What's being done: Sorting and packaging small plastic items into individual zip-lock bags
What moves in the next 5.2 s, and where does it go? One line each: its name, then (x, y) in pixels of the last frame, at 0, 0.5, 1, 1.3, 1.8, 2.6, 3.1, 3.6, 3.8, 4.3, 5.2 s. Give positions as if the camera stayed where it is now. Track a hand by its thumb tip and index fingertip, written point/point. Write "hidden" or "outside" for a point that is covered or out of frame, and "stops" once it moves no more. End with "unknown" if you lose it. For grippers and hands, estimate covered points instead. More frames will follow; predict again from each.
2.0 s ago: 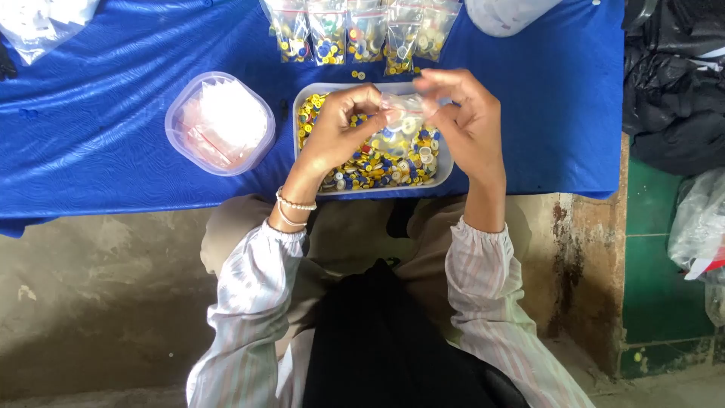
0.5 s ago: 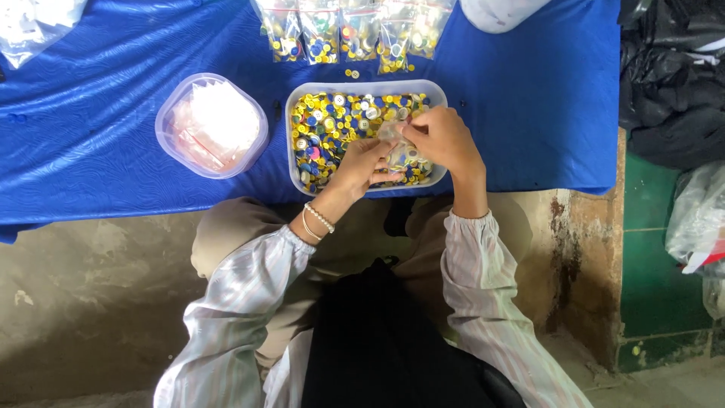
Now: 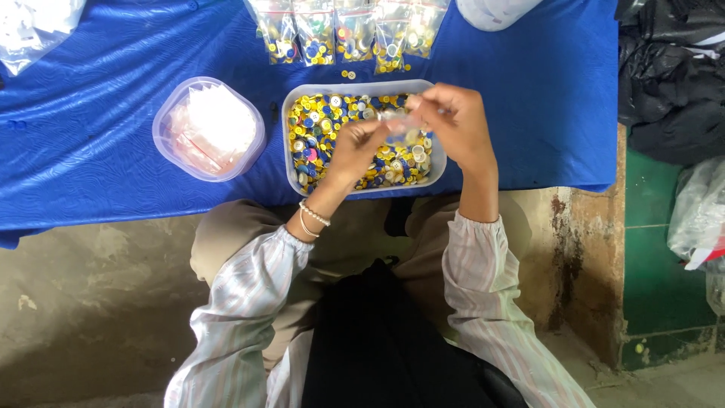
filled zip-lock bag of buttons: (402, 128) (405, 157) (469, 17) (423, 32) (418, 42) (425, 43) stops
clear small zip-lock bag: hidden hidden hidden hidden hidden (249, 65) (341, 63) (365, 101) (368, 90) (363, 96) (373, 87)
left hand: (393, 122)/(403, 120) (418, 155)/(427, 151) (403, 171)/(389, 176) (383, 147)/(390, 154) (175, 61)/(175, 47) (196, 49)/(194, 55) (292, 63)/(266, 42) (359, 108)/(367, 109) (358, 105)/(367, 102) (354, 96)/(352, 104) (334, 77)/(341, 79)
right hand: (412, 102)/(408, 109) (421, 147)/(421, 144) (474, 18)/(484, 12) (433, 28)/(436, 24) (432, 27)/(437, 9) (410, 84)/(416, 68) (369, 92)/(367, 98) (356, 120)/(360, 121) (366, 113)/(365, 114) (382, 91)/(383, 93) (392, 83)/(389, 79)

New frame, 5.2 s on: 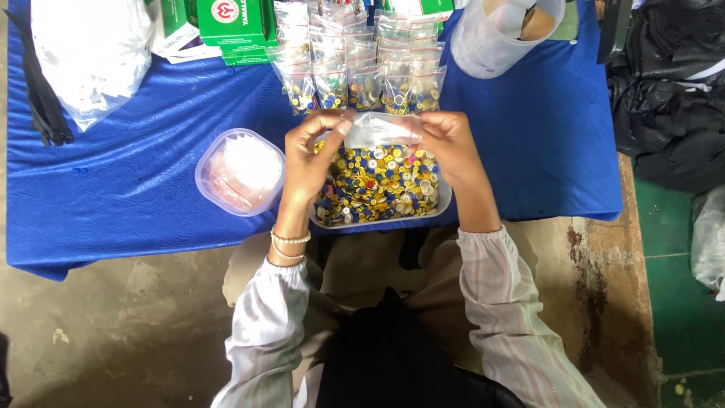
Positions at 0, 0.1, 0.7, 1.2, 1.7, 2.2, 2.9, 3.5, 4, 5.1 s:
clear small zip-lock bag: (381, 130) (384, 136) (388, 122) (387, 143) (380, 146) (340, 130) (351, 144) (372, 154) (371, 155) (353, 146)
left hand: (348, 124)/(354, 125) (351, 126)/(355, 132) (345, 122)/(330, 97) (377, 157)/(382, 142) (387, 151)/(385, 144) (365, 136)/(339, 103) (370, 161)/(356, 116) (394, 170)/(378, 131) (390, 169)/(378, 130) (377, 152)/(357, 115)
right hand: (397, 126)/(395, 124) (403, 132)/(400, 126) (418, 121)/(417, 132) (390, 150)/(392, 151) (380, 152)/(382, 157) (354, 197)/(360, 204) (374, 162)/(374, 164) (384, 145)/(391, 141) (389, 141)/(394, 135) (365, 190)/(370, 200)

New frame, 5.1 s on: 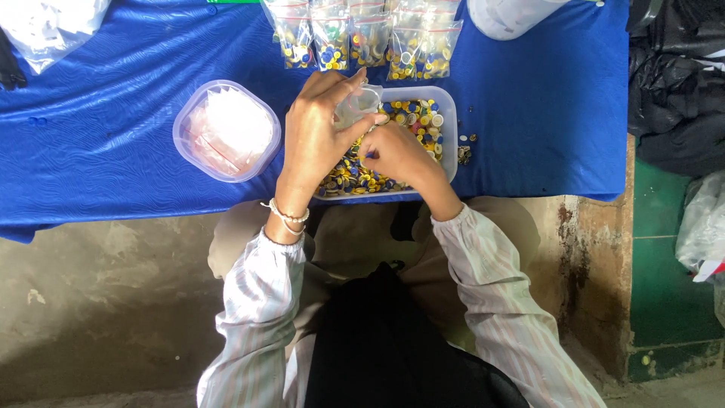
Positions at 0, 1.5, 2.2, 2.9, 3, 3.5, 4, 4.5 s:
clear small zip-lock bag: (357, 108) (382, 123) (386, 121) (358, 107) (358, 106) (362, 114) (379, 121) (378, 118)
blue button: hidden hidden hidden hidden hidden (405, 119) (401, 100) hidden
left hand: (385, 117)/(364, 71) (394, 140)/(393, 103) (396, 138)/(386, 96) (382, 113)/(359, 74) (382, 113)/(358, 72) (380, 124)/(362, 82) (395, 137)/(384, 95) (391, 135)/(380, 93)
right hand: (365, 158)/(369, 169) (405, 125)/(398, 105) (411, 106)/(395, 99) (367, 165)/(379, 168) (353, 171)/(378, 169) (403, 105)/(405, 102) (398, 102)/(403, 99) (392, 105)/(394, 98)

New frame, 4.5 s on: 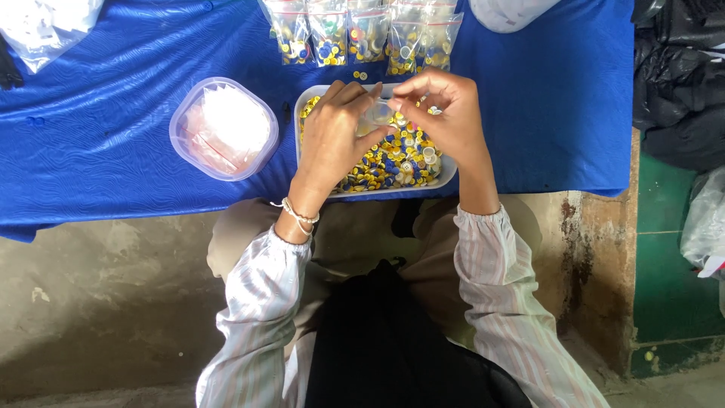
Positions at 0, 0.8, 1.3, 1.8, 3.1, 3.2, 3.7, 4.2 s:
clear small zip-lock bag: (377, 113) (359, 106) (358, 100) (377, 115) (386, 109) (385, 109) (371, 78) (367, 83)
left hand: (390, 131)/(378, 88) (383, 114)/(360, 72) (377, 110)/(360, 71) (389, 122)/(383, 69) (413, 119)/(395, 73) (410, 115)/(393, 82) (385, 94)/(363, 56) (381, 97)/(360, 60)
right hand: (390, 100)/(393, 92) (349, 180)/(376, 171) (367, 154)/(367, 154) (385, 109)/(385, 101) (398, 105)/(399, 91) (396, 106)/(399, 91) (405, 122)/(422, 141) (417, 161)/(428, 155)

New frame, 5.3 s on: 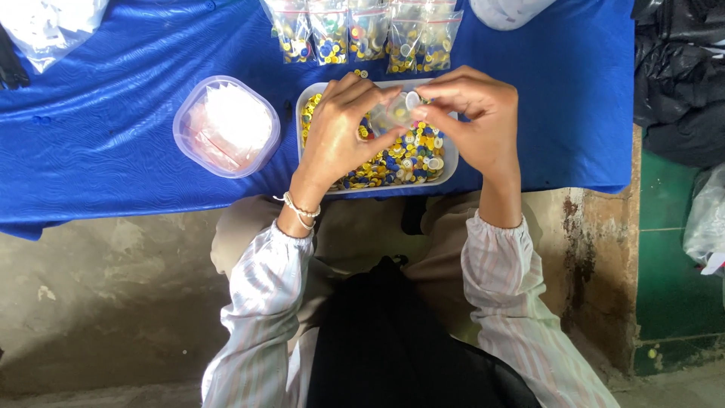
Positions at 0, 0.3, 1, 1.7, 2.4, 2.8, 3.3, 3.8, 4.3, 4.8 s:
clear small zip-lock bag: (391, 112) (389, 108) (378, 102) (385, 112) (387, 112) (390, 112) (391, 111) (379, 106) (361, 90) (360, 92)
left hand: (406, 128)/(396, 94) (402, 119)/(392, 86) (390, 113)/(378, 75) (397, 120)/(386, 89) (400, 120)/(389, 90) (400, 122)/(391, 91) (398, 122)/(390, 91) (391, 117)/(381, 87) (372, 100)/(357, 76) (370, 99)/(359, 69)
right hand: (414, 106)/(419, 92) (417, 106)/(413, 106) (369, 143)/(381, 148) (410, 117)/(405, 105) (399, 107)/(406, 99) (395, 106)/(411, 102) (406, 95)/(410, 92) (422, 84)/(420, 77) (325, 164)/(335, 166) (318, 168)/(323, 163)

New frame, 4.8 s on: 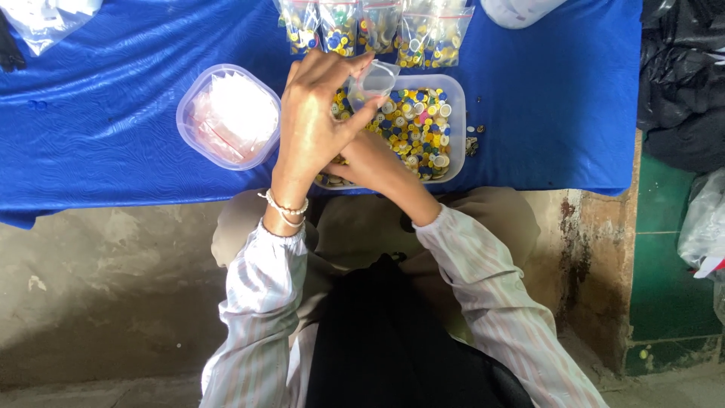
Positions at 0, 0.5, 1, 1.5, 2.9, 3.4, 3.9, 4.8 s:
clear small zip-lock bag: (373, 85) (378, 93) (388, 99) (377, 87) (369, 88) (375, 89) (373, 90) (376, 98)
cream button: hidden hidden hidden hidden (408, 67) (376, 91) (373, 92) hidden
left hand: (384, 92)/(372, 61) (391, 100)/(382, 69) (397, 108)/(391, 78) (386, 98)/(377, 67) (376, 97)/(366, 64) (380, 100)/(375, 65) (384, 99)/(373, 63) (385, 105)/(379, 73)
right hand: (322, 163)/(328, 157) (412, 94)/(414, 93) (413, 93)/(410, 80) (418, 82)/(419, 71) (410, 65)/(412, 56) (373, 116)/(367, 113) (351, 149)/(373, 155) (422, 108)/(422, 98)

